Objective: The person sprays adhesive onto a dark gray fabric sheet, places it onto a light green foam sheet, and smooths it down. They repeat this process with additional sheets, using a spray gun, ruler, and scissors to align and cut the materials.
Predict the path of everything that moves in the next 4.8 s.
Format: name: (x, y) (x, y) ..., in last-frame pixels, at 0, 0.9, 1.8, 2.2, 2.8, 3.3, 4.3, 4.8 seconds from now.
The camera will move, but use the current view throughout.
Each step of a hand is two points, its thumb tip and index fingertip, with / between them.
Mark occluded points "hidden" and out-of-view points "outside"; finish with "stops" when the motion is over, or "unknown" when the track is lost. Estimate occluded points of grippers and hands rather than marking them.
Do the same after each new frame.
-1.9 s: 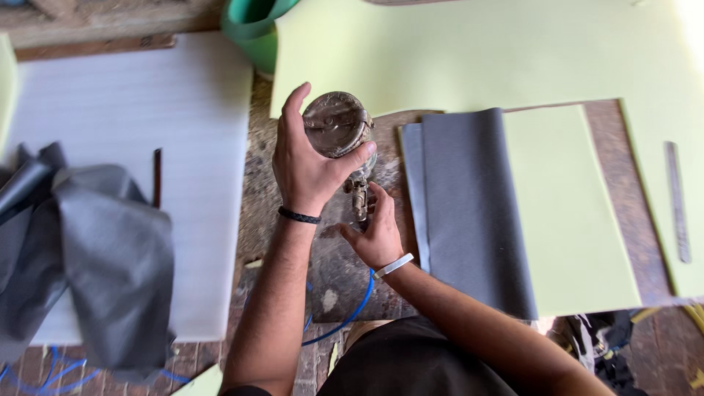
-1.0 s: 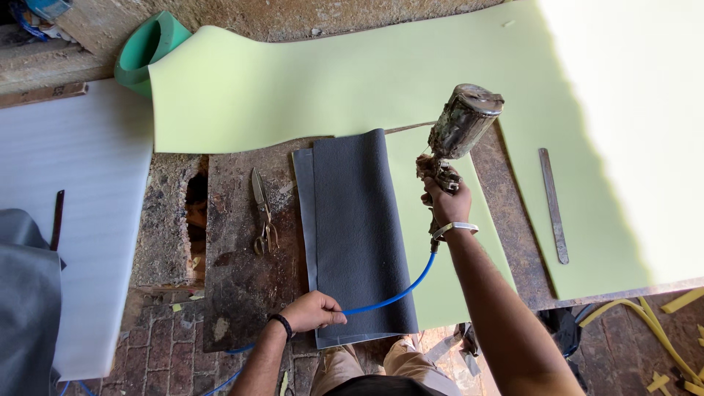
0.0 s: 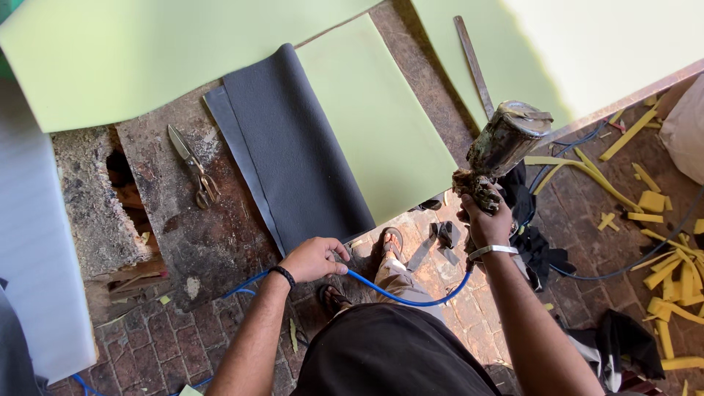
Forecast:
metal spray gun: (495, 154) (467, 113) (196, 183) (164, 205) (124, 194) stops
blue air hose: (396, 298) (385, 298) (140, 319) (156, 299) (118, 293) hidden hidden hidden
gray fabric with diamond grid lines: (288, 154) (288, 154) (288, 154) (288, 154) (299, 178) (330, 165) (344, 174) (347, 154)
left hand: (345, 271)/(345, 261) (333, 293)/(330, 283) (240, 258)/(218, 251) (201, 257)/(187, 252) (211, 231)/(214, 225) (406, 214)/(403, 188) (353, 143)/(340, 135) (388, 77)/(390, 58)
right hand: (465, 196)/(475, 184) (441, 163)/(455, 143) (191, 240)/(205, 206) (274, 223)/(286, 210) (342, 226)/(341, 215) (462, 198)/(467, 189) (380, 199)/(393, 169) (338, 124)/(352, 101)

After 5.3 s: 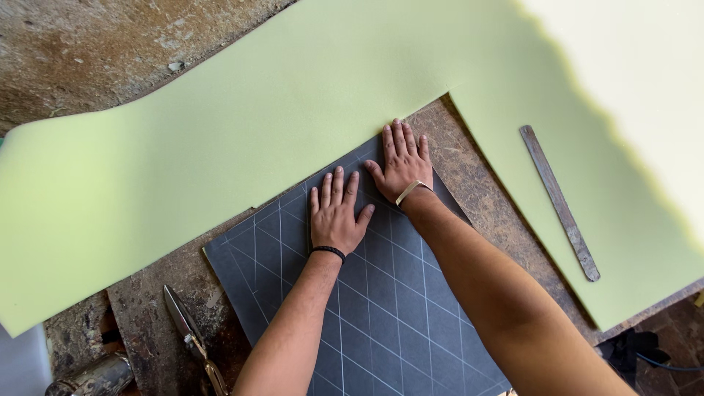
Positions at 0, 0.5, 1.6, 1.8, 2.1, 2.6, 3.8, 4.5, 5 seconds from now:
gray fabric with diamond grid lines: (368, 286) (365, 273) (356, 257) (374, 253) (473, 364) outside outside hidden hidden
left hand: (370, 208)/(352, 174) (365, 193)/(346, 162) (283, 353)/(250, 338) (315, 358)/(312, 354) outside outside outside outside outside
right hand: (366, 159)/(389, 123) (455, 295)/(494, 263) (451, 350)/(475, 333) (434, 375)/(430, 364) outside outside outside outside outside

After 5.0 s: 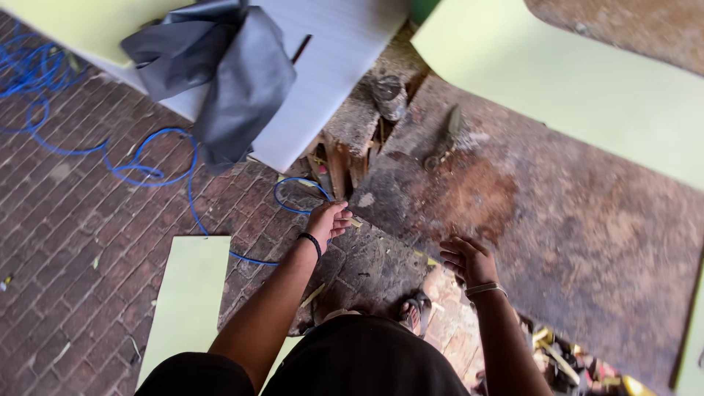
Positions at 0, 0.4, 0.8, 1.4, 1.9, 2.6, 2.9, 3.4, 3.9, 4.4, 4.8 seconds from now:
plain gray fabric sheet: (244, 88) (244, 88) (259, 74) outside (413, 12) (573, 285) (689, 329) outside (598, 229) (518, 194) (388, 114)
left hand: (340, 203)/(342, 204) (281, 155)/(284, 156) (274, 132)/(265, 115) (273, 59)/(282, 58) (308, 70)/(316, 69) (554, 140)/(558, 136) (607, 162)/(613, 158) (588, 184)/(597, 176) (509, 215)/(513, 202) (485, 176)/(488, 163) (376, 121)/(379, 106)
right hand: (458, 239)/(450, 234) (389, 162)/(384, 161) (319, 124)/(319, 127) outside (535, 54)/(537, 43) outside outside outside (693, 223)/(688, 210) (502, 183)/(500, 171) (392, 117)/(396, 101)

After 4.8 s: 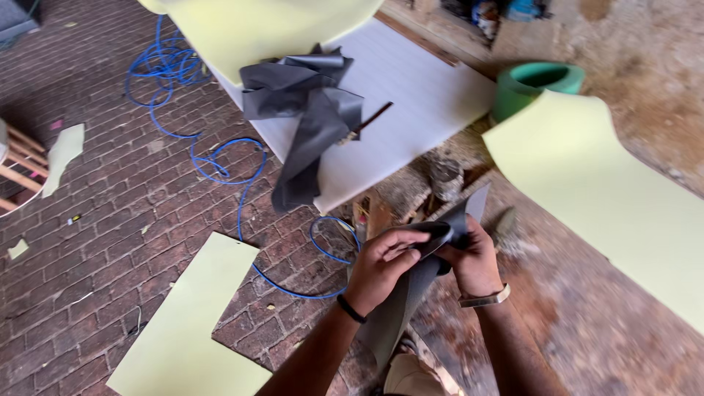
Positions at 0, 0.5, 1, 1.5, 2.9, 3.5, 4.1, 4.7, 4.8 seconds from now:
plain gray fabric sheet: (429, 253) (381, 112) (367, 129) (353, 138) (362, 136) (443, 247) outside outside outside
crumpled gray fabric: (286, 82) (286, 82) (271, 68) (297, 88) (320, 80) (320, 80) (320, 80) hidden hidden
narrow gray fabric piece: (313, 143) (313, 143) (313, 143) (313, 143) (275, 113) (312, 135) (360, 83) hidden hidden
left hand: (414, 257)/(421, 241) (318, 199)/(316, 190) (252, 96)/(232, 68) (287, 133)/(292, 120) (297, 160)/(306, 130) (323, 161)/(335, 144) (438, 287)/(447, 284) outside outside
right hand: (434, 246)/(442, 232) (408, 100)/(418, 85) (314, 167)/(334, 165) (293, 163)/(307, 166) (348, 150)/(357, 152) (426, 273)/(451, 267) outside outside outside

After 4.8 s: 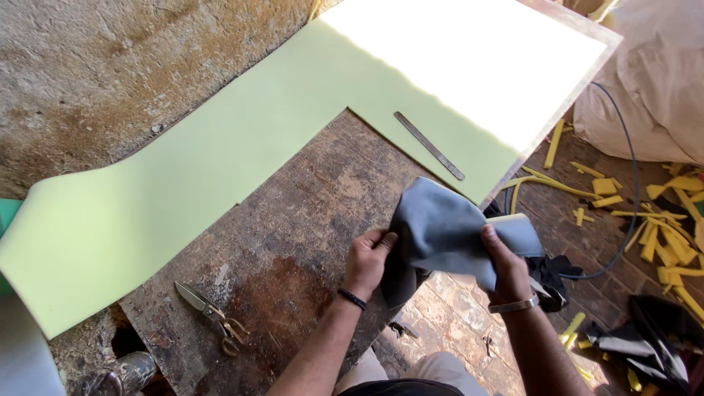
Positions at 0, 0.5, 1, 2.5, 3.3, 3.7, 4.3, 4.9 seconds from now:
plain gray fabric sheet: (445, 231) (366, 136) (254, 90) (276, 151) (272, 140) (279, 144) (270, 135) (265, 133)
left hand: (393, 235)/(400, 235) (272, 200)/(246, 200) (107, 205)/(131, 199) (217, 216)/(215, 224) (211, 211)/(198, 220) (276, 126)/(262, 121) (273, 121)/(256, 114) (280, 124)/(261, 117)
right hand: (490, 231)/(474, 230) (484, 36)/(467, 46) outside (343, 116)/(347, 116) (342, 110)/(348, 110) (345, 110)/(350, 112) (340, 107)/(344, 108) (326, 90)/(325, 78)

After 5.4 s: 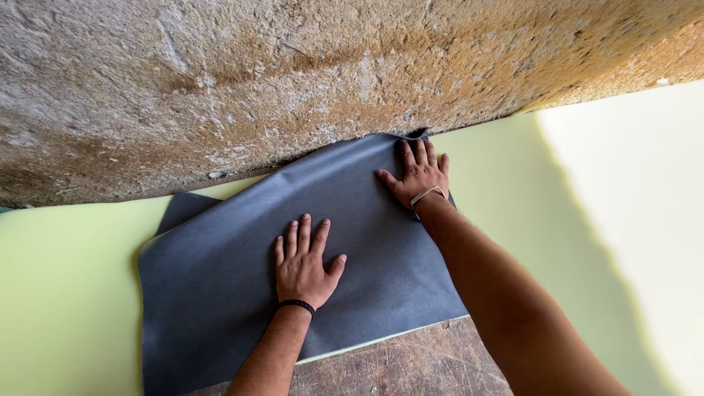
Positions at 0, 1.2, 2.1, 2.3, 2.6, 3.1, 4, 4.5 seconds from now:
plain gray fabric sheet: (308, 259) (290, 264) (289, 245) (285, 247) (267, 268) outside outside outside
left hand: (341, 255)/(324, 219) (335, 344)/(309, 299) outside/(306, 356) outside/(304, 361) outside/(308, 359) outside outside outside
right hand: (380, 171)/(408, 140) (426, 300)/(463, 271) (424, 281)/(452, 273) (429, 288)/(437, 286) (412, 273)/(417, 265) outside outside outside

